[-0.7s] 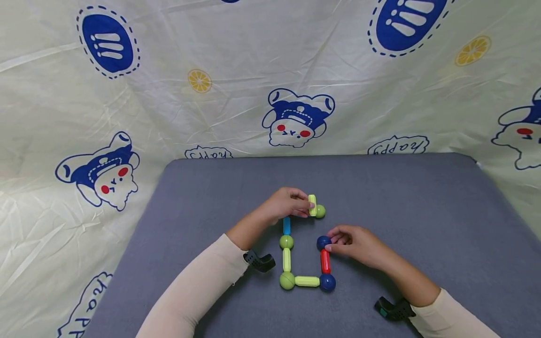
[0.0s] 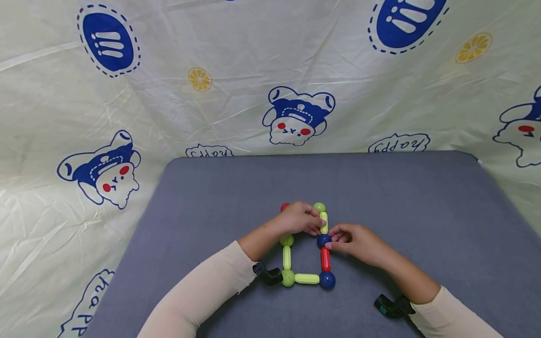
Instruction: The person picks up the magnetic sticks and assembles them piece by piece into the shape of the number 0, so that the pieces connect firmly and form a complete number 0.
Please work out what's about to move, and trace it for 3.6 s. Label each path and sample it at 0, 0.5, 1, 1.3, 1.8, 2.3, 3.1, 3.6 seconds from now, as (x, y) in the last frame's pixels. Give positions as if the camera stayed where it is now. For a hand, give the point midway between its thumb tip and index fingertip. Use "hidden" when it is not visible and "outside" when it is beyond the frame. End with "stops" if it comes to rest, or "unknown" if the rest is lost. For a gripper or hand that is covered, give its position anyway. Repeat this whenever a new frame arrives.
light green magnetic stick: (324, 223) (322, 224) (322, 225) (321, 224) (321, 224) (319, 222) (317, 206) (317, 205)
multicolored magnetic stick-and-ball frame: (305, 246) (305, 246) (305, 246) (305, 246) (304, 244) (302, 241) (303, 223) (302, 222)
left hand: (333, 223) (331, 227) (326, 224) (314, 220) (300, 235) (298, 234) (298, 217) (296, 216)
right hand: (335, 239) (335, 240) (334, 240) (334, 240) (333, 238) (331, 236) (330, 219) (328, 218)

